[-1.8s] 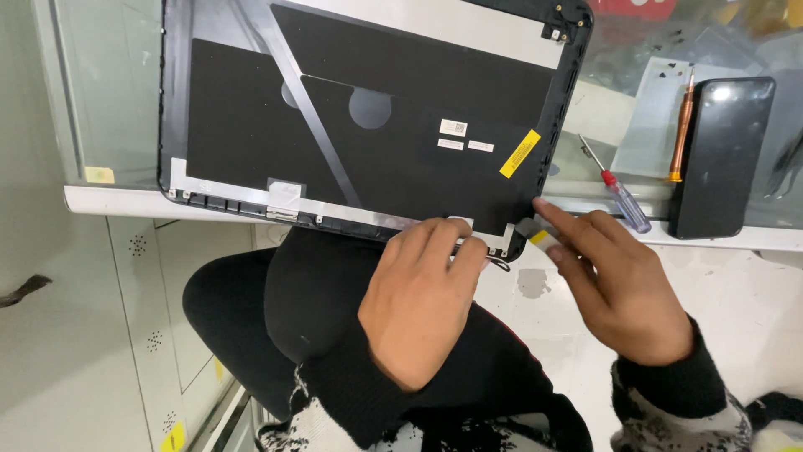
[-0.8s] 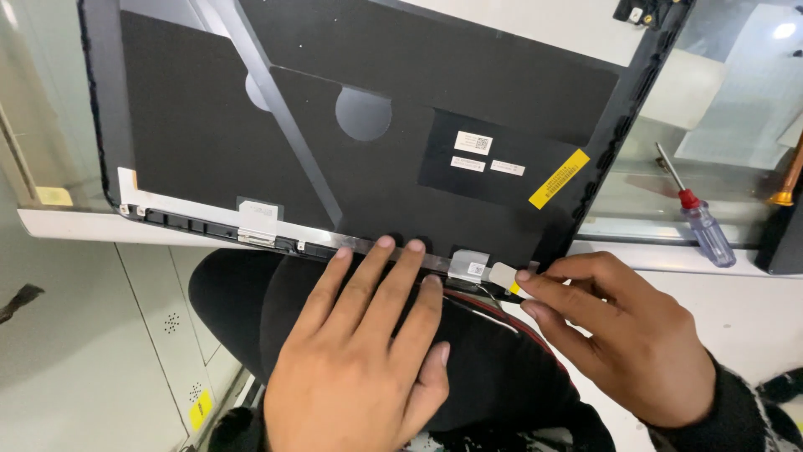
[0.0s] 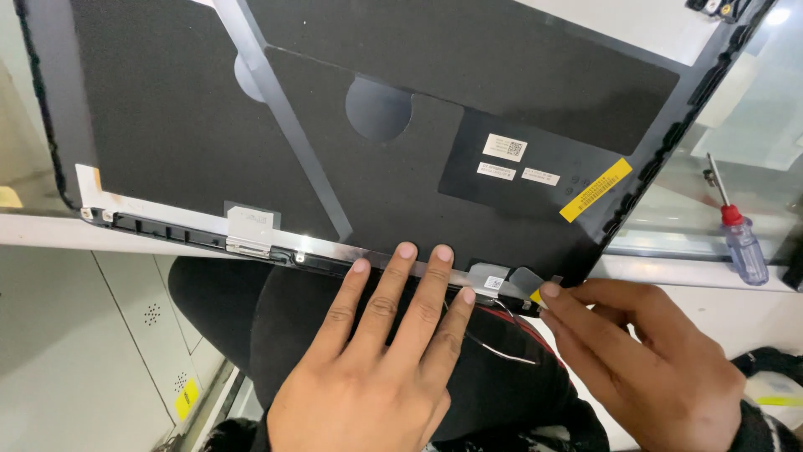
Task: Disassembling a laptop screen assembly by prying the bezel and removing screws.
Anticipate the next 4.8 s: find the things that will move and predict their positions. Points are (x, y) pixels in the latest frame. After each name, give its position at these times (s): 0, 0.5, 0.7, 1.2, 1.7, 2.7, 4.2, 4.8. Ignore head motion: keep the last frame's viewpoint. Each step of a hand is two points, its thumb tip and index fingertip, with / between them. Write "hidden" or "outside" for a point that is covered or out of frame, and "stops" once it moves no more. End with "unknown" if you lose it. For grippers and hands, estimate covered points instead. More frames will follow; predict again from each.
flat metal pry tool with yellow and blue stripes: (537, 291) (536, 276) (534, 272) (594, 232) (607, 232) stops
thin antenna cable with foil tabs: (499, 308) (499, 308) (499, 308) (499, 308) (492, 285) (496, 301) (483, 344) (483, 344)
left hand: (442, 349)/(469, 289) (446, 337)/(467, 288) (448, 342)/(472, 287) (470, 299)/(495, 270) (434, 295)/(452, 303) (442, 285)/(453, 300) (438, 288)/(450, 314) (446, 290)/(456, 306)
right hand: (553, 321)/(549, 295) (551, 298)/(548, 275) (560, 290)/(550, 271) (587, 255)/(572, 266) (510, 281)/(514, 287) (510, 293)/(516, 275) (521, 282)/(508, 291) (509, 288)/(508, 292)

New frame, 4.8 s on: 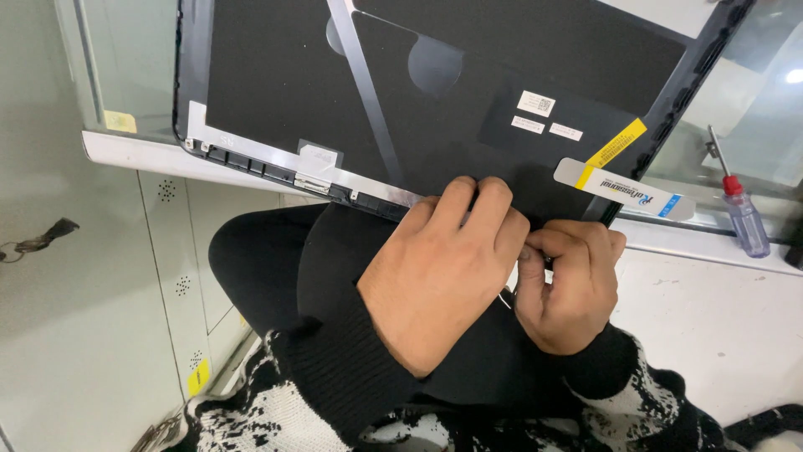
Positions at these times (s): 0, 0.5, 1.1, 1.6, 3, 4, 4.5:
black laptop screen back cover: (439, 80) (438, 79) (439, 78) (434, 80) (424, 89) (410, 86) (400, 97)
thin antenna cable with foil tabs: (507, 296) (502, 300) (499, 302) (505, 290) (479, 298) (431, 285) (421, 329)
left hand: (484, 219)/(492, 234) (487, 219)/(489, 234) (479, 222)/(488, 239) (480, 225)/(487, 237) (471, 234)/(485, 251) (282, 198)/(269, 173) (283, 191)/(269, 191)
right hand: (535, 236)/(533, 241) (525, 241)/(534, 222) (532, 232)/(523, 246) (528, 241)/(529, 249) (513, 265)/(534, 225) (489, 281)/(504, 244) (509, 257)/(515, 263)

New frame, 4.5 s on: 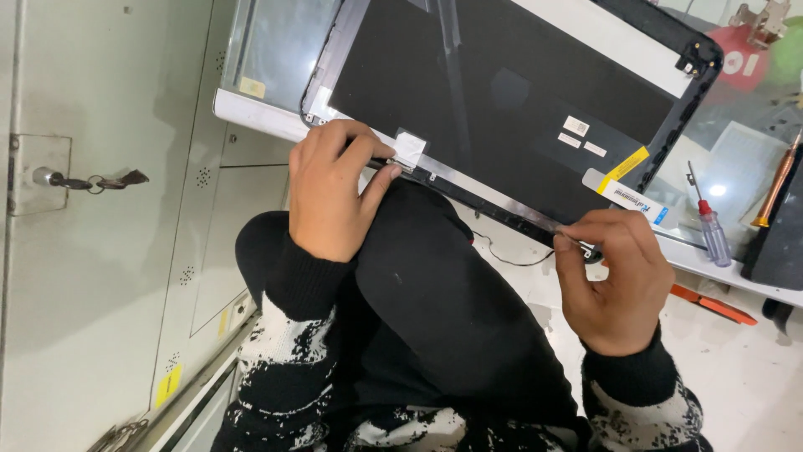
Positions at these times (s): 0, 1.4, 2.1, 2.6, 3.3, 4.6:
thin antenna cable with foil tabs: (517, 261) (491, 235) (519, 252) (518, 253) (521, 260) (526, 267)
left hand: (391, 164)/(385, 160) (394, 153)/(400, 170) (380, 152)/(398, 159) (389, 145)/(400, 154) (397, 141)/(400, 153) (384, 125)/(386, 137)
right hand: (563, 232)/(572, 233) (556, 211)/(571, 194) (558, 224)/(566, 218) (553, 221)/(566, 214) (554, 222)/(570, 216) (557, 214)/(571, 207)

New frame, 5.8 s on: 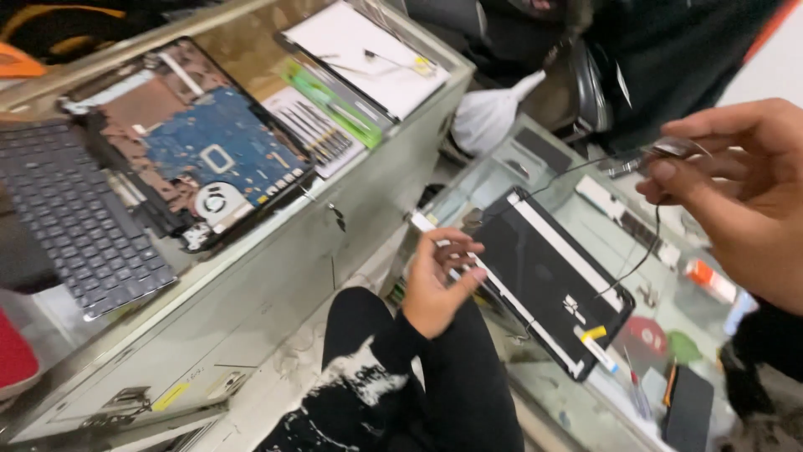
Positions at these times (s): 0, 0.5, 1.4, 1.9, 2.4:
thin antenna cable with foil tabs: (590, 164) (430, 136) (200, 96) (223, 161) hidden
left hand: (482, 269)/(465, 241) (477, 259)/(492, 251) (151, 159)/(150, 149) (133, 168)/(132, 155) (347, 300)/(338, 283)

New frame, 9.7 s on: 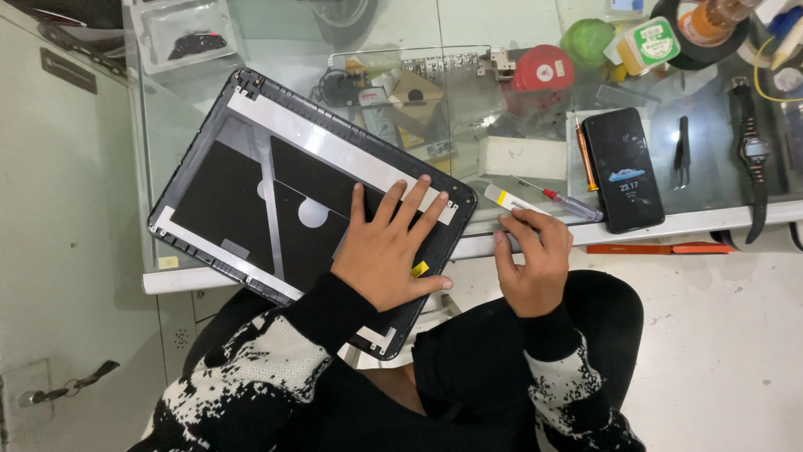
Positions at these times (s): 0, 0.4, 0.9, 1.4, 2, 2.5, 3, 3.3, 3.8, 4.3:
flat metal pry tool with yellow and blue stripes: (517, 205) (533, 201) stops
left hand: (453, 287)/(444, 198) (427, 307)/(442, 219) (433, 303)/(442, 220) (432, 293)/(432, 208) (430, 290)/(447, 222) (426, 296)/(436, 237) (424, 294)/(438, 234) (426, 294)/(439, 234) (429, 284)/(442, 235) (424, 293)/(436, 236)
right hand: (498, 230)/(501, 219) (504, 229)/(508, 217) (506, 227)/(505, 221) (507, 227)/(504, 224) (506, 226)/(504, 223) (506, 227)/(505, 224) (504, 227)/(504, 223) (504, 228)/(504, 223) (503, 226)/(500, 225) (457, 252)/(448, 238)

